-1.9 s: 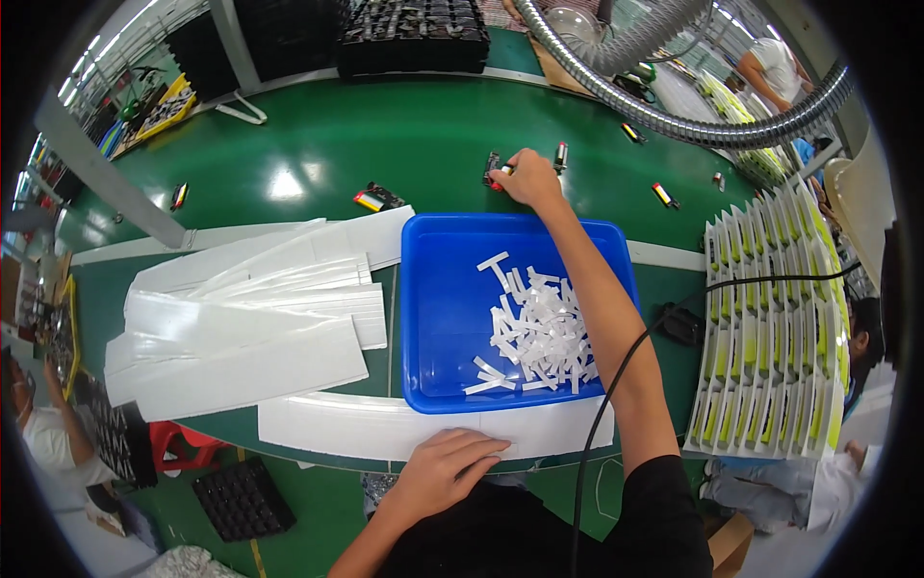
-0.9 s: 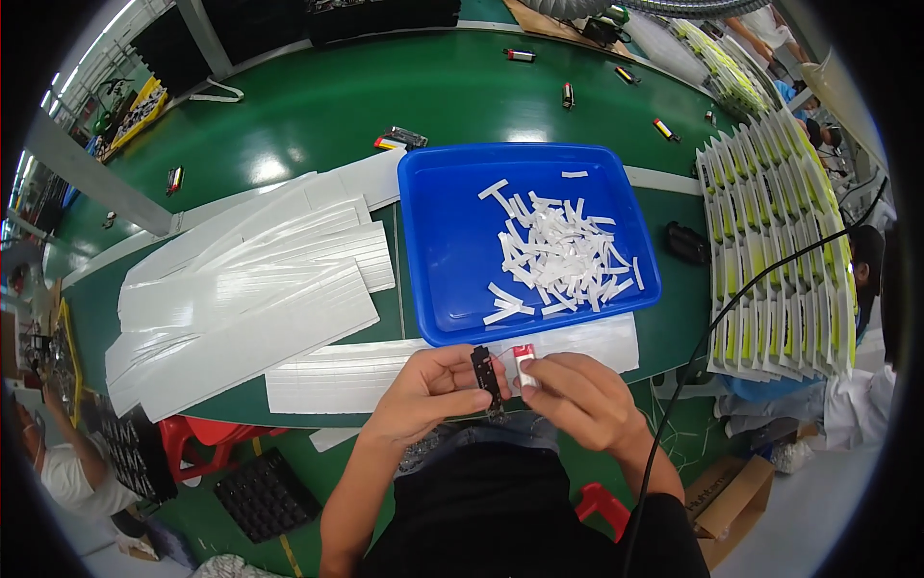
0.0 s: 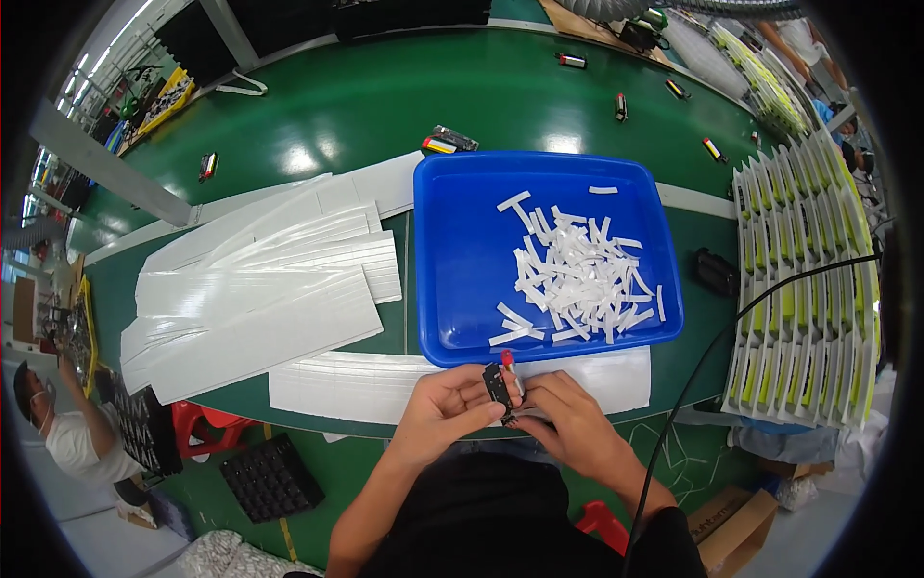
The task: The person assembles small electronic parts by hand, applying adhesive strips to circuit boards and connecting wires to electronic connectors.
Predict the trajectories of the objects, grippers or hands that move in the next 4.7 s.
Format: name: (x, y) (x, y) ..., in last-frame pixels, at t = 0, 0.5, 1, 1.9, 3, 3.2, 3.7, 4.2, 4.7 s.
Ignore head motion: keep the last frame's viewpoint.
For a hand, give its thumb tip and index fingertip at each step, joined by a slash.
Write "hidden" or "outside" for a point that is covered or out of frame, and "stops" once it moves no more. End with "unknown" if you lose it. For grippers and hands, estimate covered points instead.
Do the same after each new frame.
left hand: (497, 410)/(509, 377) (489, 407)/(503, 374) (491, 405)/(508, 369) (499, 407)/(519, 374) (509, 413)/(526, 391) (506, 413)/(527, 389) (508, 415)/(520, 384) (507, 427)/(516, 392) (504, 428)/(514, 398)
right hand: (520, 423)/(523, 402) (522, 419)/(524, 406) (564, 408)/(562, 390) (516, 395)/(515, 372) (519, 383)/(523, 357) (527, 385)/(526, 359) (513, 399)/(515, 371) (520, 402)/(514, 384) (519, 404)/(522, 384)

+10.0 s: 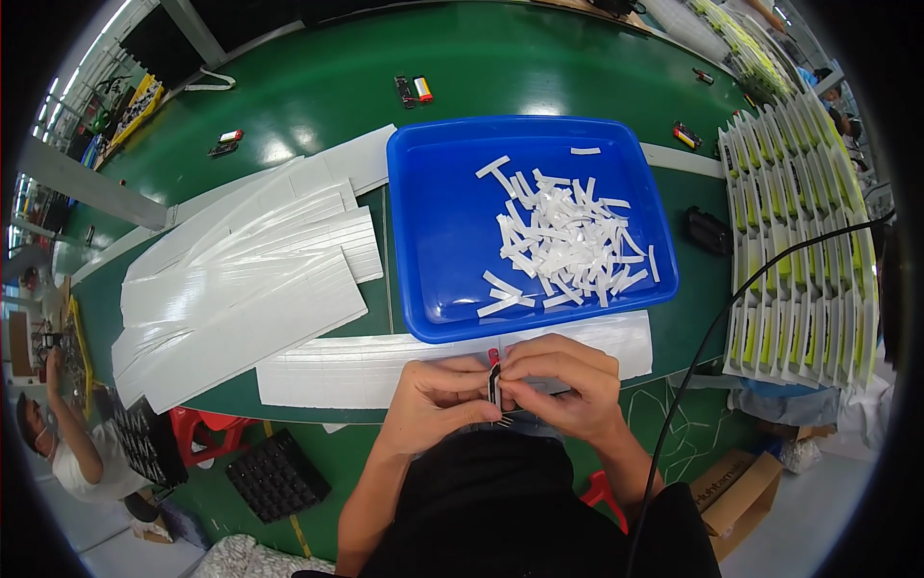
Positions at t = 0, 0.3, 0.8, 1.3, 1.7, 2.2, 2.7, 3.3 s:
black circuit board with red-capped battery: (495, 384) (495, 385) (497, 388) (493, 380) (498, 377) (480, 371) (484, 374) (512, 371)
white adhesive strip: (494, 387) (492, 387) (494, 390) (492, 383) (496, 380) (601, 241) (604, 254) hidden
right hand: (506, 384)/(506, 365) (506, 385)/(507, 368) (510, 390)/(509, 372) (506, 388)/(507, 367) (506, 375)/(516, 365) (605, 259)/(604, 247) (611, 266)/(608, 251) (531, 378)/(521, 368)

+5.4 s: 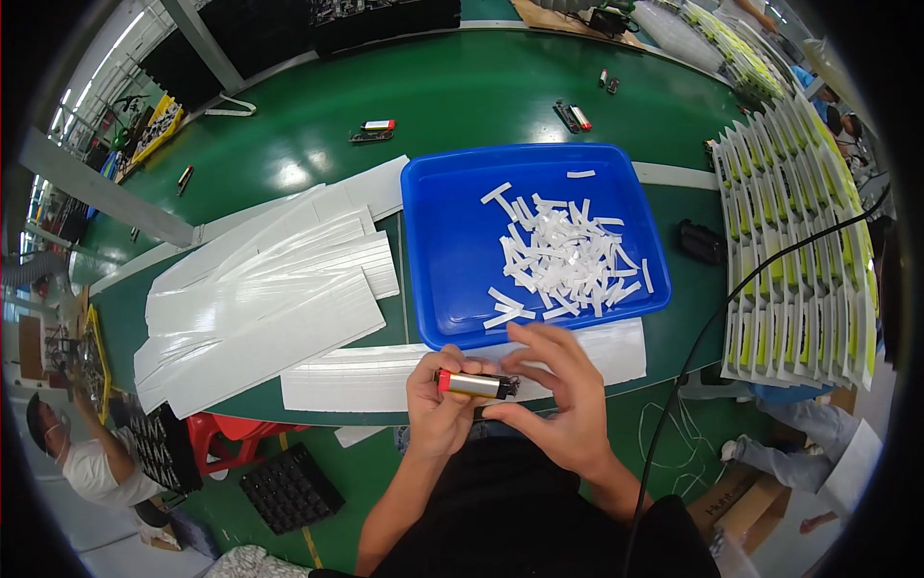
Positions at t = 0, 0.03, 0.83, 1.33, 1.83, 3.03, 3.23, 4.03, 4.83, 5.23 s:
black circuit board with red-capped battery: (475, 384) (477, 383) (602, 109) (610, 124) stops
black circuit board with red-capped battery: (572, 117) (572, 117) (572, 117) (599, 114) (552, 217) (488, 345) (489, 351) (498, 359) (499, 365) (502, 369)
left hand: (468, 394)/(460, 369) (466, 394)/(459, 365) (472, 382)/(478, 358) (476, 380)/(486, 367) (491, 377)/(502, 358) (480, 354)/(474, 313) (482, 360)/(473, 320) (491, 372)/(486, 329) (489, 372)/(500, 335) (494, 377)/(505, 337)
right hand: (491, 401)/(499, 356) (494, 398)/(503, 352) (587, 152)/(588, 149) (600, 120)/(609, 117) (579, 216)/(569, 216) (501, 373)/(493, 332) (508, 373)/(499, 334) (522, 404)/(522, 394) (511, 369)/(507, 352) (518, 365)/(512, 350)

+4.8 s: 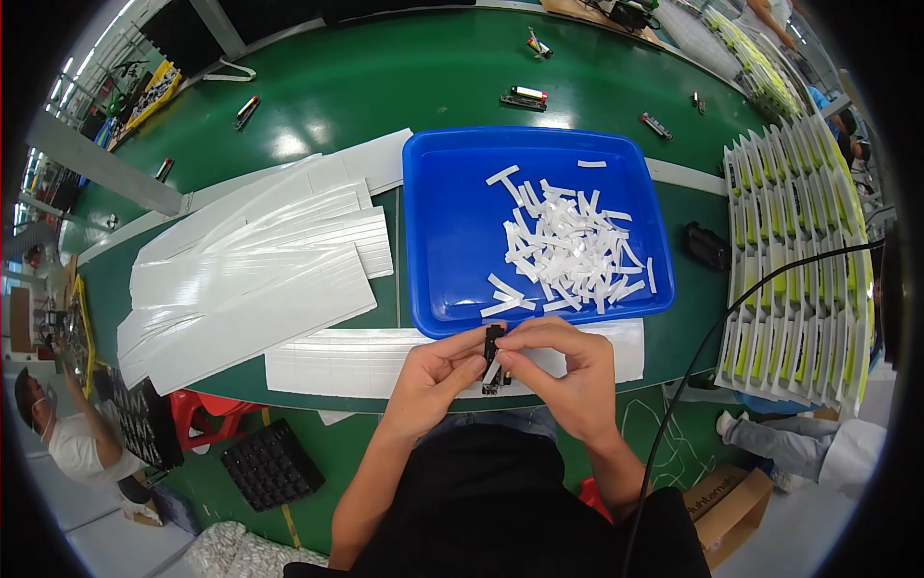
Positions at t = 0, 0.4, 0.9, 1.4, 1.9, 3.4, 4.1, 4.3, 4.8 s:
black circuit board with red-capped battery: (495, 357) (499, 361) (498, 364) (497, 366) (498, 367) (494, 375) stops
left hand: (482, 363)/(496, 324) (487, 368)/(502, 327) (486, 368)/(501, 328) (487, 377)/(499, 330) (490, 389)/(503, 336) (488, 381)/(496, 338) (490, 390)/(501, 349) stops
right hand: (507, 362)/(505, 344) (514, 358)/(509, 342) (509, 359)/(506, 345) (507, 360)/(503, 345) (512, 360)/(508, 345) (507, 369)/(507, 347) (509, 376)/(511, 361) stops

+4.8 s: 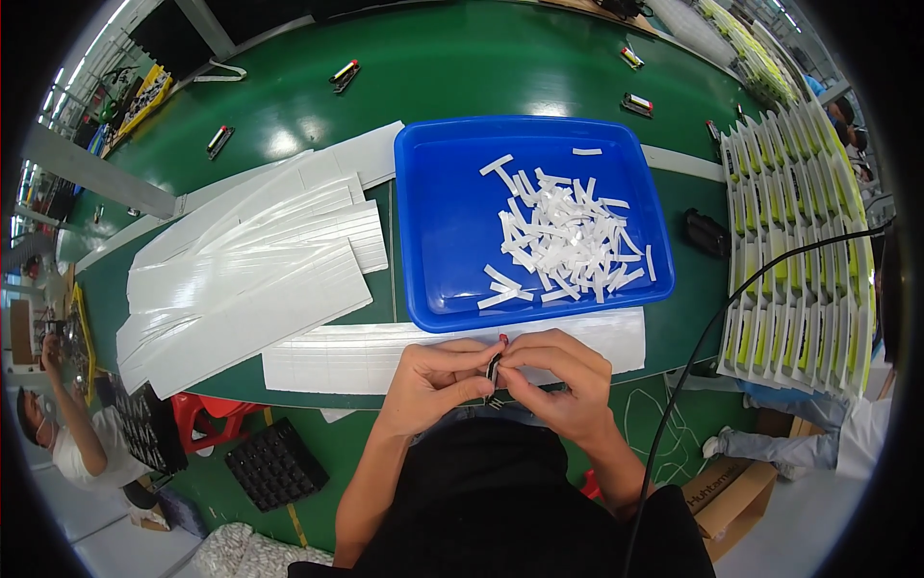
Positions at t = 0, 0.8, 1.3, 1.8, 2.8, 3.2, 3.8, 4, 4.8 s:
black circuit board with red-capped battery: (495, 371) (495, 372) (498, 372) (498, 369) (480, 363) (475, 368) (486, 352) (485, 356) (465, 378)
white adhesive strip: (491, 371) (494, 376) (495, 374) (496, 370) (605, 246) hidden hidden hidden hidden
left hand: (488, 388)/(499, 344) (490, 388)/(499, 348) (493, 389)/(503, 348) (493, 382)/(502, 343) (475, 375)/(483, 325) (463, 379)/(478, 331) (476, 368)/(477, 324) (476, 374)/(472, 333) (471, 398)/(455, 352)
right hand: (507, 368)/(510, 356) (507, 375)/(511, 362) (507, 373)/(510, 361) (508, 366)/(516, 361) (618, 259)/(618, 245) (581, 298)/(576, 280) (515, 366)/(509, 339) (509, 377)/(511, 345) (488, 399)/(487, 370)

